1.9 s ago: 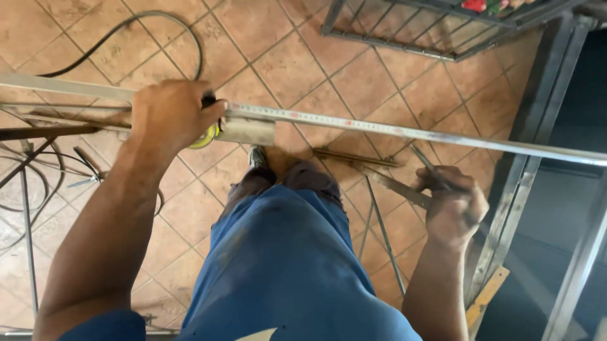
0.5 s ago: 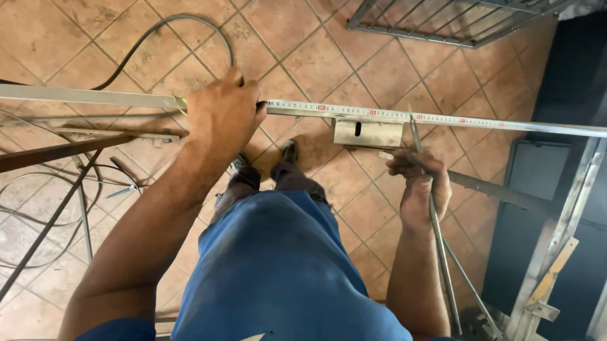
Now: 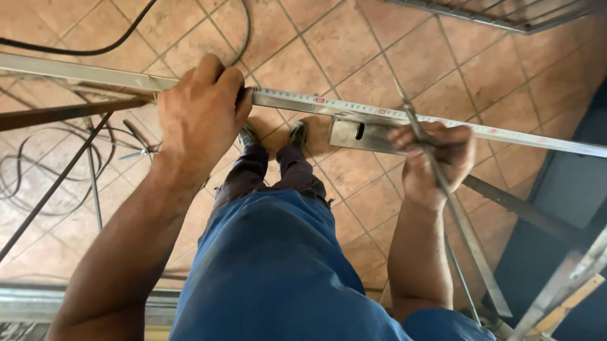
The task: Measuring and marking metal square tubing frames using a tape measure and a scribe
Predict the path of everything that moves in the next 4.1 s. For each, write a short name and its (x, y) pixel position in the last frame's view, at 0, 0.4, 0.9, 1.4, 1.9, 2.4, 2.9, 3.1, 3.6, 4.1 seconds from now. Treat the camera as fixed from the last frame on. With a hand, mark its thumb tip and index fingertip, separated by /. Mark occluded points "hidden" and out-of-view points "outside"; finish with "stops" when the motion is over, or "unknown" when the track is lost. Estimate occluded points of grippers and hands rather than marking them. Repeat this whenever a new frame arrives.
yellow tape measure: (220, 93) (215, 90) (216, 91) (221, 97) (270, 192) (361, 328) outside outside outside outside
long pointed metal scribe: (451, 197) (440, 167) (427, 166) (444, 189) outside outside outside outside outside outside
left hand: (252, 92)/(234, 87) (249, 87)/(227, 89) (248, 85)/(225, 91) (248, 97)/(229, 88) (307, 182)/(302, 179) (395, 328)/(391, 321) outside outside outside outside
right hand: (417, 150)/(429, 139) (408, 136)/(407, 111) (395, 123)/(392, 102) (419, 138)/(414, 122) (435, 319)/(426, 299) (393, 339)/(387, 319) outside outside outside outside

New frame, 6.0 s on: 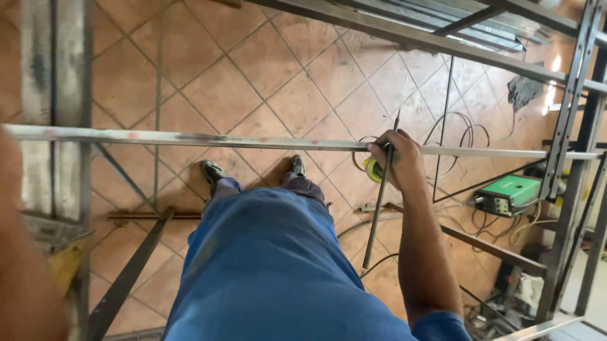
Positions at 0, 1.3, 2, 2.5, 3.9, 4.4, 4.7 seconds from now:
yellow tape measure: (376, 169) (516, 157) (505, 152) (499, 155) (494, 159) (520, 160) (564, 161)
long pointed metal scribe: (382, 188) (552, 169) (520, 159) (519, 162) (518, 164) (500, 188) (527, 181)
left hand: (55, 94)/(45, 87) (467, 166)/(475, 150) (451, 166)/(454, 161) (448, 170)/(452, 165) (449, 176)/(451, 170) (463, 158)/(473, 146) (435, 139)/(437, 143)
right hand: (371, 147)/(376, 143) (534, 140)/(524, 118) (459, 149)/(457, 147) (452, 149)/(454, 151) (452, 153)/(456, 155) (478, 167)/(494, 153) (496, 165)/(521, 144)

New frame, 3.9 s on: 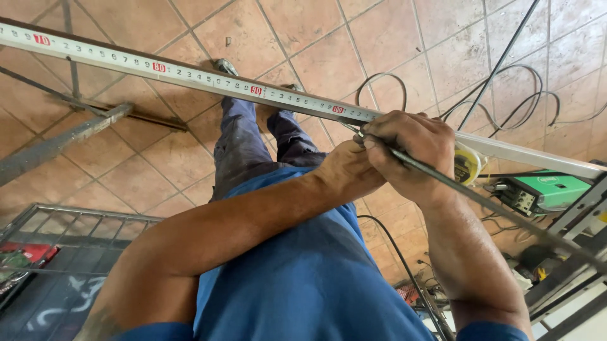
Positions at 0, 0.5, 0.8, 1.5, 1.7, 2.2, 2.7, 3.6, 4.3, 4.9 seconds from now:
yellow tape measure: (462, 165) (448, 158) (463, 153) outside outside outside outside stops
long pointed metal scribe: (474, 196) (445, 216) (480, 232) outside outside outside (166, 263) (456, 278) (427, 266) (410, 262)
try square with yellow blade: outside outside outside outside outside outside outside (336, 35) (340, 54) (340, 52)
left hand: (397, 164)/(407, 157) (408, 147)/(435, 130) (328, 97)/(327, 107) outside outside outside unknown
right hand: (370, 133)/(375, 139) (427, 170)/(465, 154) (437, 182)/(498, 160) outside outside outside (74, 193)/(90, 139) (375, 171)/(392, 156) (367, 151)/(371, 161) (361, 151)/(364, 159)

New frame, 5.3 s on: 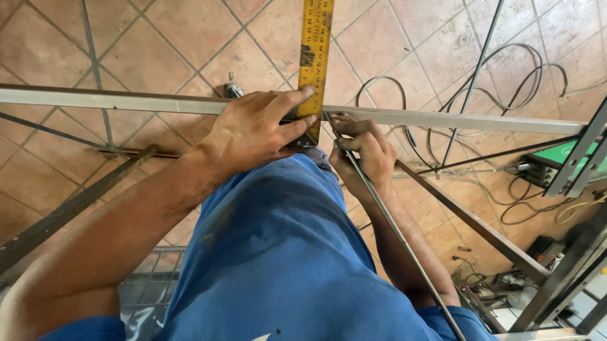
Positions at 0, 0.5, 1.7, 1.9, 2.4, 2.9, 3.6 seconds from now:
long pointed metal scribe: (395, 227) (394, 223) (391, 230) (385, 233) (431, 254) (281, 198) outside
try square with yellow blade: (314, 66) (313, 63) (312, 66) (312, 67) (296, 55) outside outside
left hand: (305, 140)/(309, 117) (308, 143)/(310, 116) (306, 144)/(312, 119) (306, 143)/(311, 120) (295, 155)/(294, 140) (4, 243)/outside outside
right hand: (339, 139)/(342, 145) (338, 136)/(341, 145) (337, 138)/(339, 147) (335, 142)/(338, 152) (335, 175)/(340, 173) (176, 169)/(169, 173) outside

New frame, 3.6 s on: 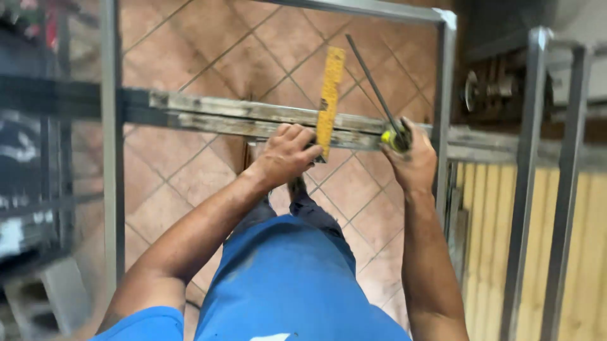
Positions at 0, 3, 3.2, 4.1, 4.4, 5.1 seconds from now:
yellow tape measure: (396, 140) outside outside outside outside outside
long pointed metal scribe: (376, 90) outside outside outside outside outside
left hand: (310, 163)/(319, 151) outside outside outside outside outside
right hand: (382, 146)/(403, 118) outside outside outside outside outside

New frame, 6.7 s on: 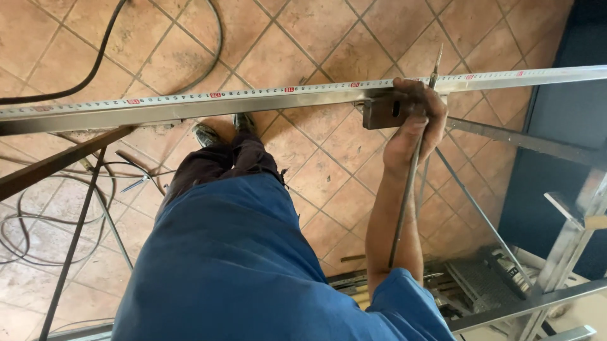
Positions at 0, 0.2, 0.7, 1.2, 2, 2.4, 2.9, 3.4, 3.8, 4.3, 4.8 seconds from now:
yellow tape measure: hidden hidden hidden outside outside outside outside outside outside outside (67, 300)
long pointed metal scribe: (415, 156) (419, 160) (412, 161) (383, 173) (336, 165) (328, 166) (326, 170) (319, 170) (297, 187) (266, 220) (298, 271)
right hand: (427, 117)/(420, 91) (434, 120)/(423, 97) (411, 119)/(397, 110) (366, 142)/(366, 132) (337, 122)/(349, 113) (332, 125)/(340, 115) (344, 127)/(345, 113) (337, 128)/(340, 112) (294, 153)/(307, 139) (248, 201)/(277, 184) (268, 237)/(268, 208)

